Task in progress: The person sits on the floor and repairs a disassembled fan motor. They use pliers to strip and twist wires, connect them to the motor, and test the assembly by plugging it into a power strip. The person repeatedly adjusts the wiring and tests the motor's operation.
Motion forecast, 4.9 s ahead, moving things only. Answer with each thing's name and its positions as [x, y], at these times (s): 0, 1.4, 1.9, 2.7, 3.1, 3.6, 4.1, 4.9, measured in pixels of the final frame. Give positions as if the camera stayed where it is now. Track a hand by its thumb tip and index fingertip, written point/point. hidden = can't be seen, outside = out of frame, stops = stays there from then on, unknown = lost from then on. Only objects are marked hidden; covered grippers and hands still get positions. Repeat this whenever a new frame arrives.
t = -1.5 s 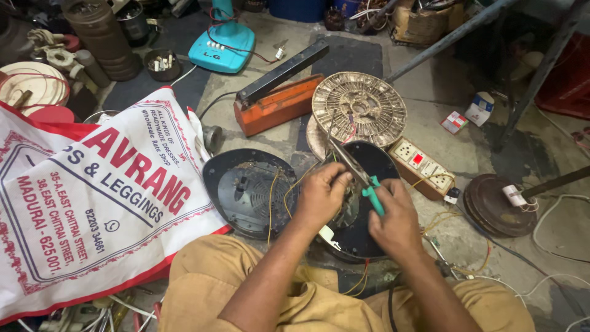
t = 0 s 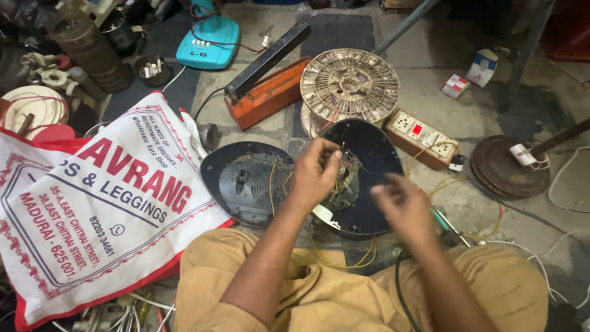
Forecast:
left hand: [337, 153]/[335, 151] [349, 165]/[351, 161] [347, 165]/[349, 160] [338, 154]/[338, 150] [315, 103]/[317, 97] [288, 135]/[292, 128] [294, 151]/[293, 146] [298, 152]/[297, 146]
right hand: [379, 192]/[387, 181] [368, 164]/[360, 173] [357, 167]/[361, 165] [374, 162]/[368, 167] [336, 104]/[343, 95] [327, 124]/[323, 118] [320, 138]/[318, 137] [318, 148]/[316, 143]

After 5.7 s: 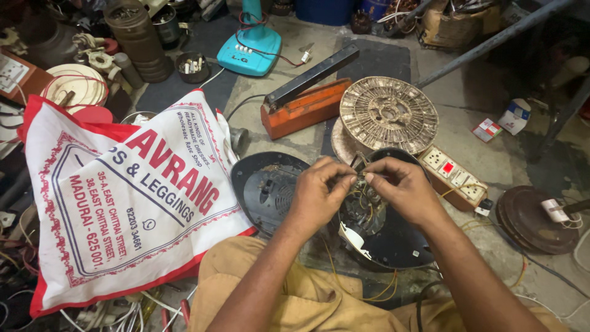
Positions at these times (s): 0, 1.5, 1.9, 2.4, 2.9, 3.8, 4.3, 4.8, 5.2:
yellow test lead with plug: [382, 290] [314, 225] [304, 221] [312, 207] [285, 223] [308, 256] [295, 272] [294, 286] [294, 286]
left hand: [352, 179]/[351, 174] [305, 228]/[294, 223] [299, 206]/[298, 203] [316, 196]/[319, 196] [244, 218]/[257, 216] [294, 256]/[297, 260] [258, 241]/[261, 228] [264, 237]/[259, 241] [269, 237]/[263, 241]
right hand: [367, 178]/[364, 174] [474, 251]/[472, 242] [469, 251]/[467, 243] [496, 212]/[507, 202] [517, 184]/[520, 183] [345, 256]/[333, 241] [329, 264]/[327, 253] stops

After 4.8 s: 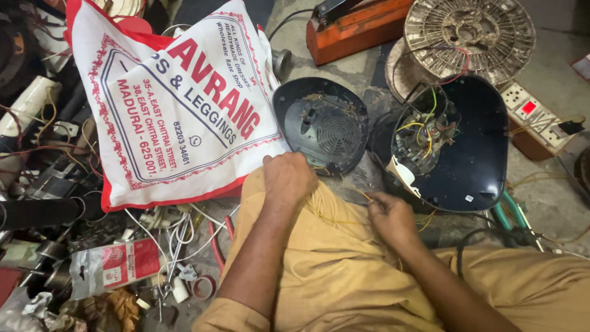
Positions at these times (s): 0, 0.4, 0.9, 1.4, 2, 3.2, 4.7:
yellow test lead with plug: [332, 214] [332, 215] [332, 213] [336, 183] [299, 174] [342, 153] [343, 147]
left hand: [305, 166]/[300, 170] [310, 167]/[303, 171] [310, 167]/[304, 169] [345, 179]/[348, 181] [313, 144]/[316, 146] [355, 152]/[343, 125] [389, 168]/[391, 177]
right hand: [372, 204]/[370, 195] [369, 202]/[366, 194] [371, 204]/[369, 194] [356, 195]/[359, 189] [583, 138]/outside outside [514, 170]/[514, 159]

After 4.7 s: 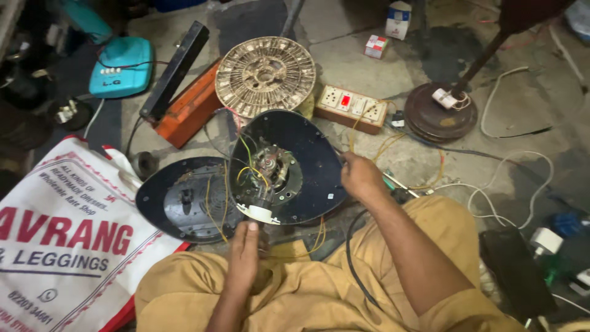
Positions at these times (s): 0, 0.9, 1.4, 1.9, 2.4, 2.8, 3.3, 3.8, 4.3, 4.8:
black power cord with plug: [350, 235] [350, 235] [368, 211] [387, 178] [362, 153] [366, 154] [360, 154] [364, 155] [359, 158] [356, 162]
left hand: [251, 222]/[262, 225] [241, 228]/[257, 240] [257, 226]/[255, 228] [256, 229]/[251, 221] [255, 232]/[252, 223] [256, 230]/[254, 218] [256, 227]/[251, 215] [255, 228]/[249, 220] stops
right hand: [346, 166]/[343, 157] [407, 149]/[407, 134] [412, 208]/[401, 194] [443, 144]/[442, 133] [371, 100]/[392, 92] [377, 99]/[393, 97] [366, 105]/[385, 107] [376, 101]/[393, 95] [378, 104]/[394, 102] [369, 111]/[390, 117]

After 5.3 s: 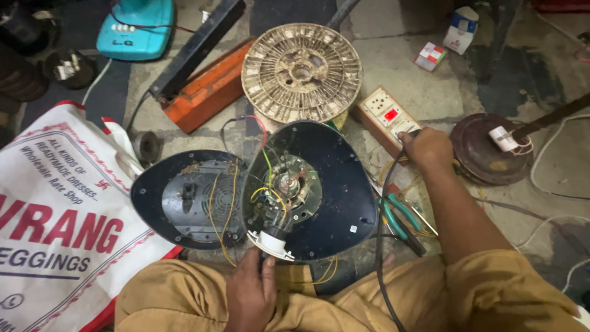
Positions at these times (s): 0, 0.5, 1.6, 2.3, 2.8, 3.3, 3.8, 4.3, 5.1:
black housing with wired motor: [309, 191] [310, 187] [313, 189] [314, 188] [283, 195] [284, 183] [275, 184] [267, 176] [274, 182]
black power cord with plug: [384, 189] [395, 170] stops
left hand: [270, 257]/[268, 246] [270, 253]/[267, 246] [270, 252]/[270, 250] [268, 250]/[272, 252] [205, 221]/[221, 212] [205, 202]/[215, 205] [195, 202]/[207, 203] [190, 196]/[199, 199] [197, 195]/[216, 191]
right hand: [402, 134]/[424, 139] [380, 151]/[387, 136] [368, 177]/[363, 163] [369, 178]/[363, 164] [345, 197]/[347, 181] [346, 184]/[342, 171] [339, 186]/[339, 171] [335, 181]/[335, 169] [337, 193]/[339, 177]

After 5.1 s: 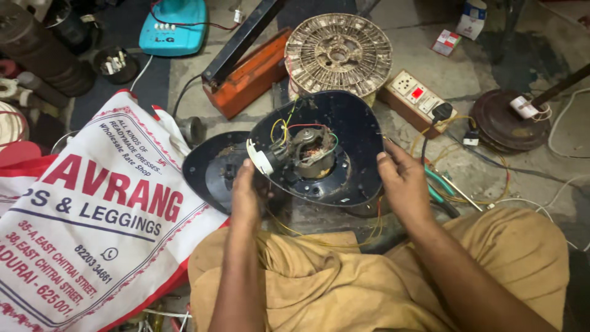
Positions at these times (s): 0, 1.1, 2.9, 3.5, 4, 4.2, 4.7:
green-handled pliers: [435, 184] [421, 177] [435, 116] [354, 132] [359, 131] stops
black housing with wired motor: [318, 149] [304, 147] [303, 154] stops
left hand: [245, 164]/[260, 162] [315, 204]/[307, 194] stops
right hand: [381, 155]/[380, 142] [426, 200]/[433, 191] [475, 121]/[517, 55] [384, 128]/[392, 86] [394, 128]/[408, 78] [394, 128]/[402, 85] [398, 127]/[404, 94]

